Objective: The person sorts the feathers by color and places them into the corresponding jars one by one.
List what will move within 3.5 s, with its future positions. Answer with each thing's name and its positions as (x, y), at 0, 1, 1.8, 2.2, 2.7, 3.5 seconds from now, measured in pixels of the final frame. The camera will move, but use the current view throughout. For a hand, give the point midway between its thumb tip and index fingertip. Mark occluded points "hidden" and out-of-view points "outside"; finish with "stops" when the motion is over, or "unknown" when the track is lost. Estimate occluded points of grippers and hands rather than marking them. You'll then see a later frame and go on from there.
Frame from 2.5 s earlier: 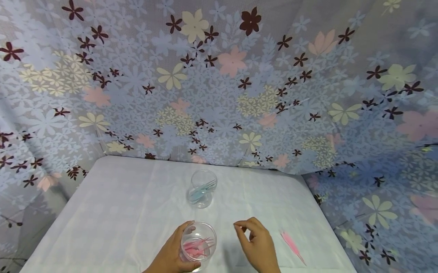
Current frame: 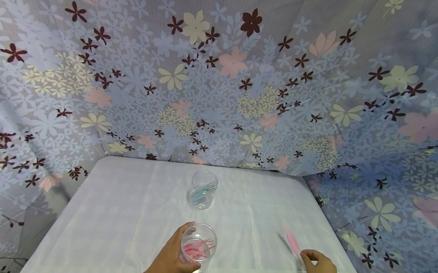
pink feather: (293, 244) (219, 231) (198, 246) (195, 247) (193, 248) hidden
right hand: (306, 252) (245, 231) (217, 240) (210, 244) (207, 245) (265, 225)

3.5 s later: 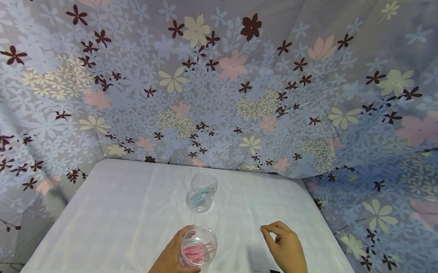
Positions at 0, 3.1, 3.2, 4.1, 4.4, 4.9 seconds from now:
pink feather: hidden hidden (288, 239) (270, 228) (255, 226) (237, 224)

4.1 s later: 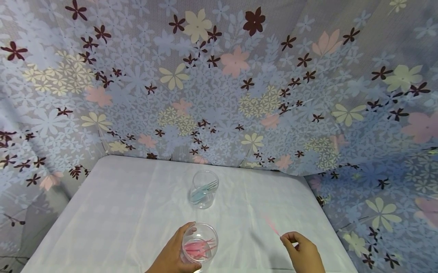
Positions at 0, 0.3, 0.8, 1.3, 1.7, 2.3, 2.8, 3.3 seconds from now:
clear plastic jar: (200, 244) (200, 244) (200, 244) (199, 244) (200, 244) (199, 244) (199, 244) (190, 237)
pink feather: (272, 226) (257, 224) (239, 222) (219, 231) (202, 245) (194, 247) (194, 248) hidden
right hand: (285, 236) (274, 232) (257, 228) (239, 231) (223, 241) (208, 248) (207, 244) (227, 225)

